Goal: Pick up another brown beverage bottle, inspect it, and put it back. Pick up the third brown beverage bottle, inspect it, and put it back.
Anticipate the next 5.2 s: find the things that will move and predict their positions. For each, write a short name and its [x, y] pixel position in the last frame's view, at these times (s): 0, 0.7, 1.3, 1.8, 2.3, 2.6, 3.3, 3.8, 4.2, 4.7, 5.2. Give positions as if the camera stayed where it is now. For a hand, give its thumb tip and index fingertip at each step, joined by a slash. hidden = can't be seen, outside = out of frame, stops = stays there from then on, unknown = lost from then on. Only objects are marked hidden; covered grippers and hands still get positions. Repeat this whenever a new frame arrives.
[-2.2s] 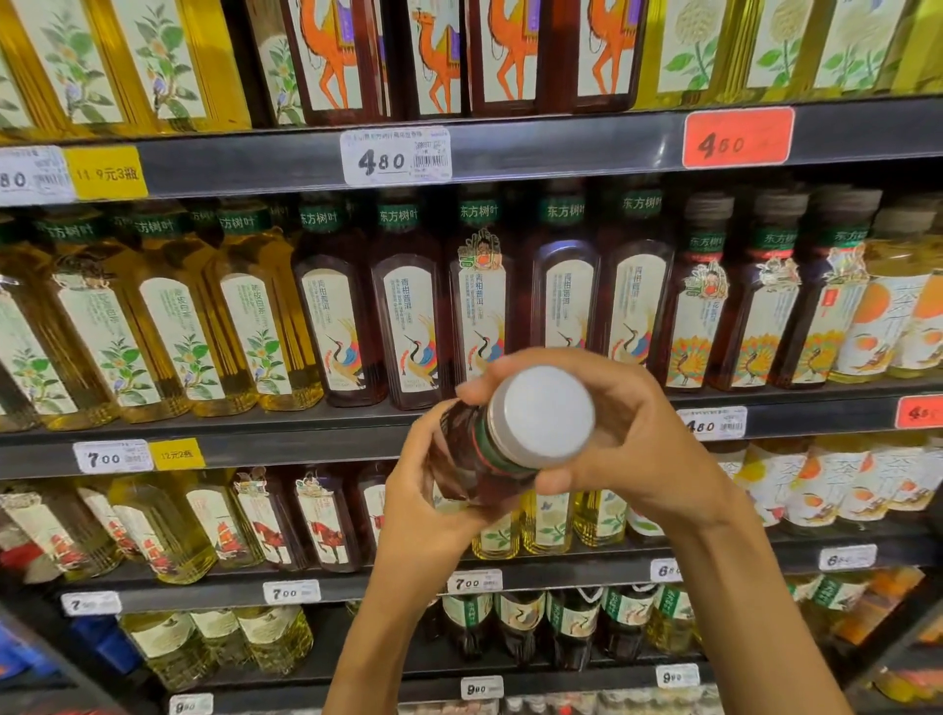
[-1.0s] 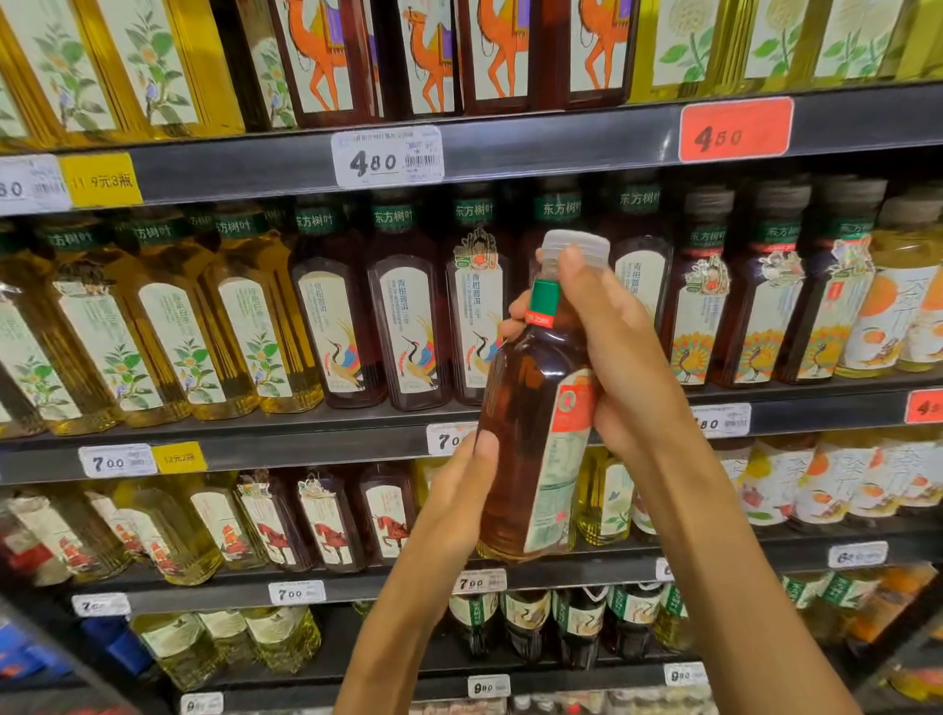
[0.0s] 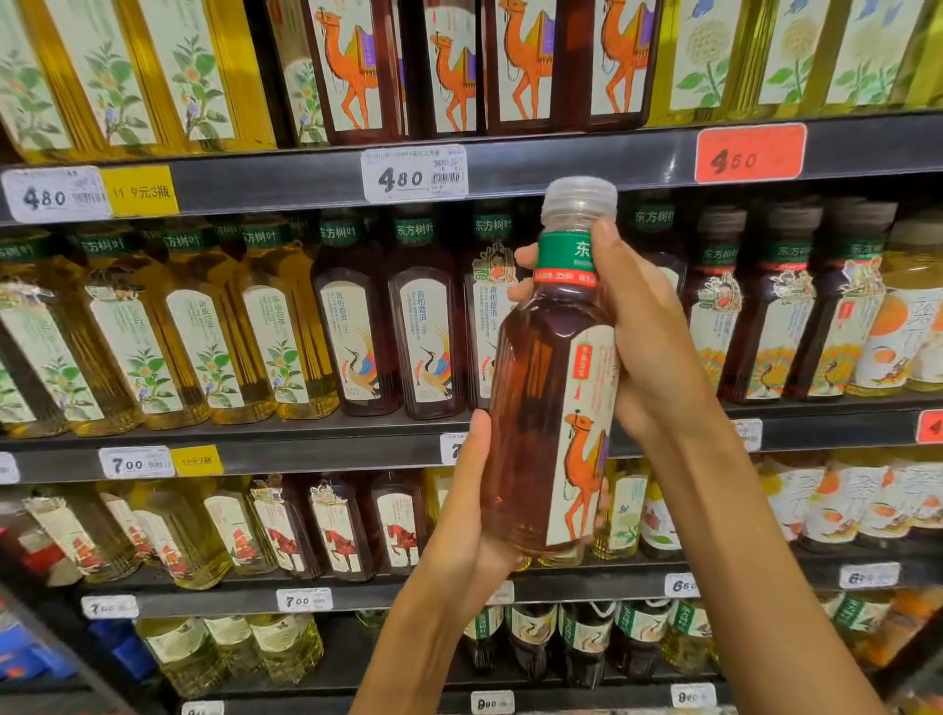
brown tea bottle with camel label: [557, 386] [495, 50] [449, 5] [436, 10] [429, 42] stops
brown camel tea bottle with neck tag: [528, 59] [528, 59] [528, 59] [528, 59] [528, 59] outside outside [575, 256] [560, 389] [554, 438] [566, 439]
left hand: [502, 413]/[571, 417] [493, 123]/[423, 44] [463, 38]/outside [456, 43]/outside [444, 66]/outside [491, 75]/[472, 25] [573, 89]/outside [595, 296]/[596, 268] [546, 356]/[609, 390] [498, 434]/[569, 438] [533, 454]/[585, 453]
right hand: [591, 226]/[539, 233] outside outside outside outside outside outside [587, 28]/[537, 71] [561, 198]/[517, 245] [565, 252]/[540, 278] [565, 235]/[555, 255]

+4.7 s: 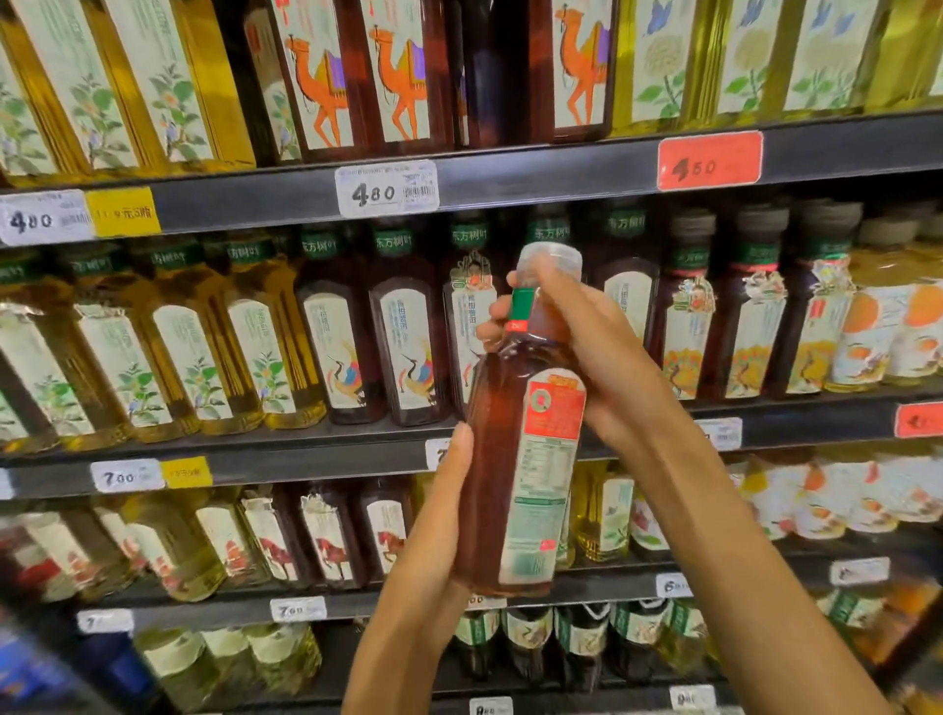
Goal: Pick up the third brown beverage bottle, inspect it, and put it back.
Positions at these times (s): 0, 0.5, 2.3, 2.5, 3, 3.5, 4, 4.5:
brown camel tea bottle with neck tag: [528, 439] [539, 440] [527, 447] [528, 434] [552, 430] [518, 426] [525, 449] [521, 471]
left hand: [466, 437]/[539, 439] [499, 455]/[555, 453] [497, 436]/[593, 474] [472, 450]/[528, 449] [507, 442]/[542, 435] [530, 499]/[484, 407] [521, 516]/[510, 443] [471, 460]/[536, 455]
right hand: [527, 259]/[505, 285] [527, 243]/[519, 262] [505, 327]/[520, 327] [515, 300]/[525, 271] [543, 278]/[526, 287] [516, 404]/[510, 371] [535, 311]/[509, 317] [496, 307]/[489, 314]

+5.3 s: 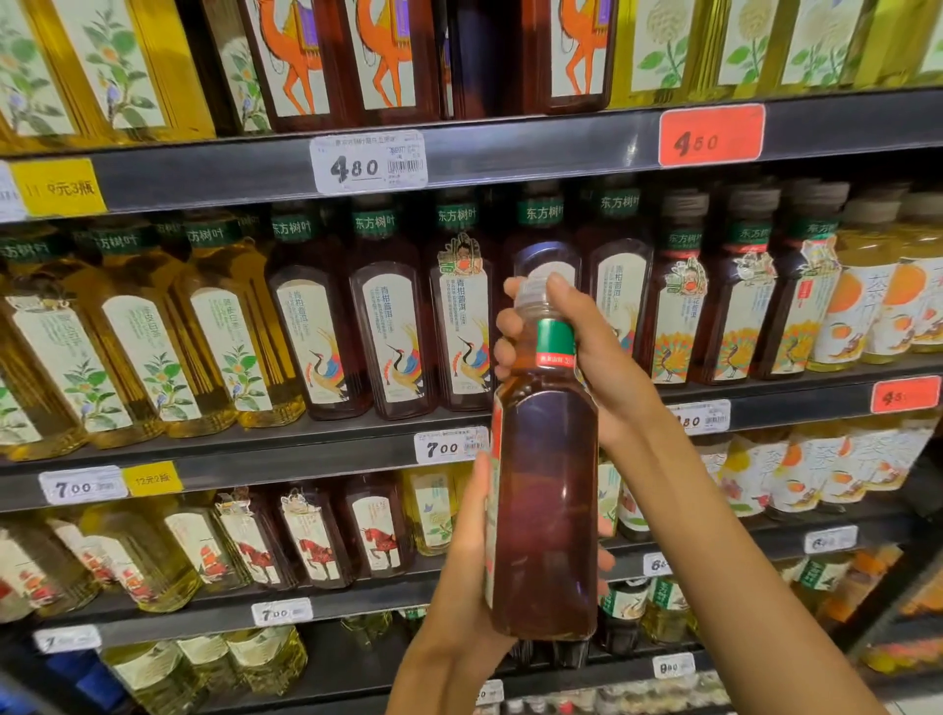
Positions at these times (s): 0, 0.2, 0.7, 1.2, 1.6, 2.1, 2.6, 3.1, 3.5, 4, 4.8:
brown camel tea bottle with neck tag: [545, 475] [535, 456] [549, 442] [554, 450] [531, 430] [519, 424] [547, 440] [542, 450] [541, 437] [562, 432] [546, 426]
left hand: [502, 454]/[593, 495] [493, 458]/[549, 458] [502, 469]/[573, 430] [590, 432]/[641, 479] [552, 513]/[549, 461] [553, 499]/[518, 402] [562, 541]/[540, 447] [506, 476]/[551, 451] [505, 450]/[547, 445] [506, 436]/[563, 429] [503, 408]/[567, 446]
right hand: [538, 279]/[499, 290] [528, 280]/[520, 296] [514, 336]/[496, 344] [504, 309]/[498, 315] [508, 246]/[483, 240] [536, 422]/[504, 296] [559, 316]/[492, 271] [585, 257]/[503, 277] [557, 264]/[520, 255] [553, 262]/[532, 259] [538, 246]/[543, 212]

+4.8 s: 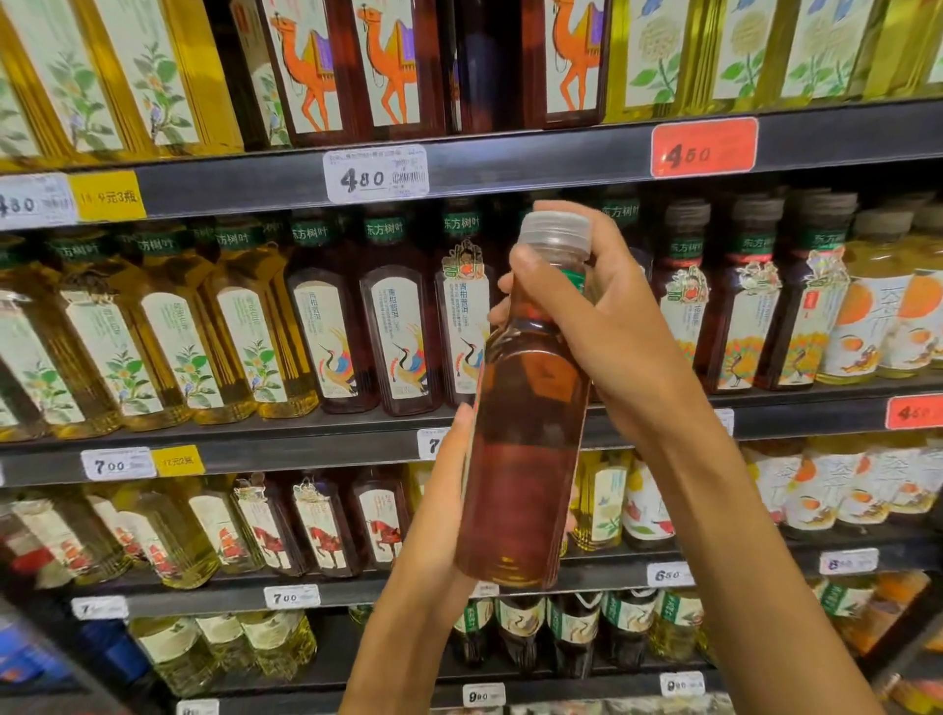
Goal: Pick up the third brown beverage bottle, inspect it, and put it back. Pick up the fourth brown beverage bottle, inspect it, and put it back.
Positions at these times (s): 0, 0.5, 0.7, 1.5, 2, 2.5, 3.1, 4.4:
brown camel tea bottle with neck tag: [528, 420] [546, 398] [557, 405] [534, 268] outside outside outside [476, 8]
brown tea bottle with camel label: [570, 55] [570, 55] [570, 55] [570, 55] [570, 55] [570, 55] [570, 55] outside
left hand: [489, 402]/[555, 443] [511, 415]/[553, 415] [537, 431]/[571, 415] [544, 371]/[487, 251] [544, 76]/outside [516, 54]/outside [498, 72]/outside [613, 84]/[533, 1]
right hand: [517, 249]/[526, 218] [531, 215]/[523, 222] [553, 210]/[519, 219] [569, 57]/[538, 59] outside outside outside outside

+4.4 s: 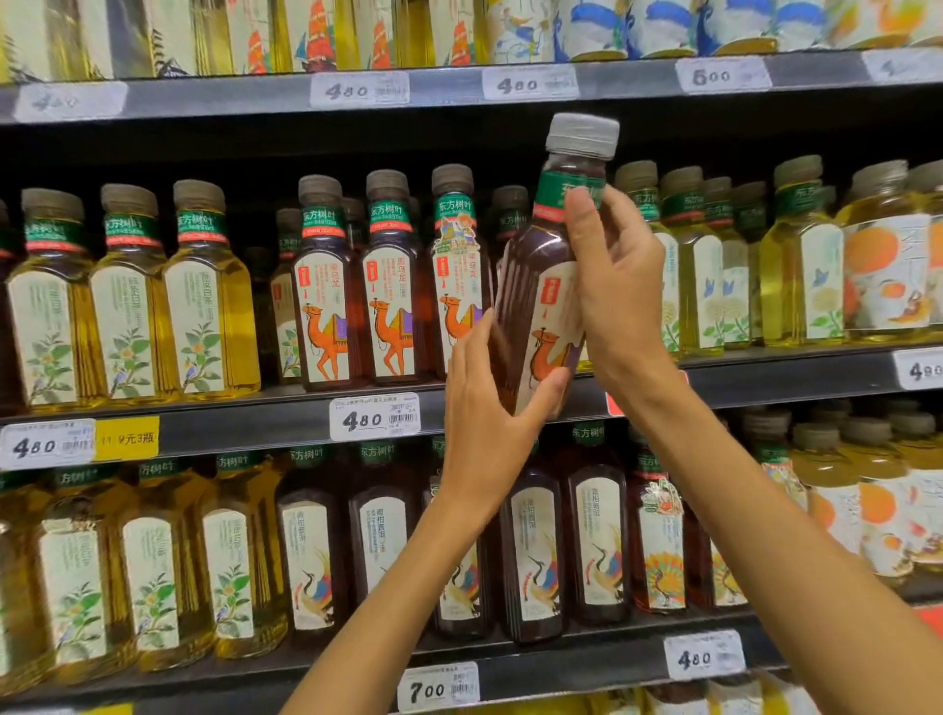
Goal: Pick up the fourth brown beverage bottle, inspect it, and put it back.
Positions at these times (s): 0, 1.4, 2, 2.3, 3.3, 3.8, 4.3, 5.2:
brown tea bottle with camel label: [551, 288] [494, 652] [612, 653] [676, 624] [656, 635] [649, 648] [653, 606] [593, 277]
left hand: [566, 367]/[501, 307] [476, 627]/[583, 682] [558, 653]/[606, 624] [695, 645]/[659, 617] [619, 643]/[684, 646] [630, 669]/[722, 675] [686, 672]/[735, 650] [600, 356]/[553, 322]
right hand: [568, 200]/[558, 193] [503, 440]/[468, 457] [581, 440]/[557, 456] [684, 453]/[613, 473] [624, 448]/[607, 470] [590, 485]/[569, 515] [584, 467]/[557, 481] [621, 168]/[596, 149]

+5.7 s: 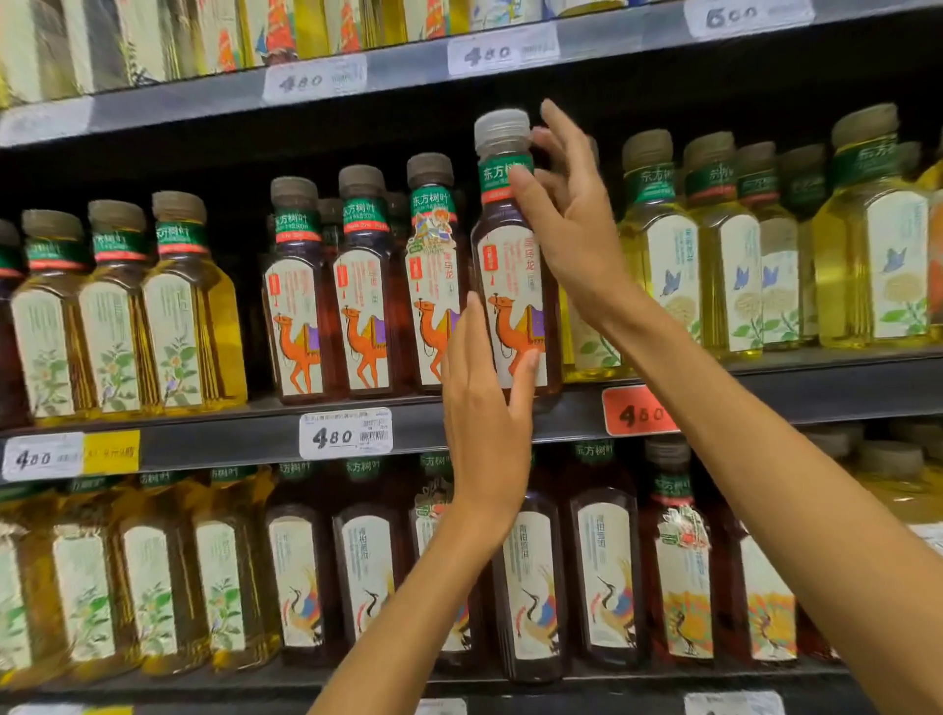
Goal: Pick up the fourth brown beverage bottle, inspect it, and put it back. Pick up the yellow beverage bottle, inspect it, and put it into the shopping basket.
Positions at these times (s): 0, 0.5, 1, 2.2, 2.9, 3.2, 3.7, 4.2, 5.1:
yellow tea bottle with butterfly label: [592, 332] [592, 332] [588, 273] [690, 511] [680, 676] outside outside outside hidden
left hand: [536, 349]/[472, 290] [530, 349]/[476, 299] [557, 353]/[558, 310] [656, 541]/[670, 502] [604, 601]/[711, 656] [671, 711]/[718, 701] outside outside unknown
right hand: [516, 175]/[542, 126] [519, 249]/[513, 213] [555, 201]/[591, 143] [692, 286]/[622, 315] [684, 426]/[630, 445] [718, 468]/[685, 492] [878, 627]/[878, 657] unknown

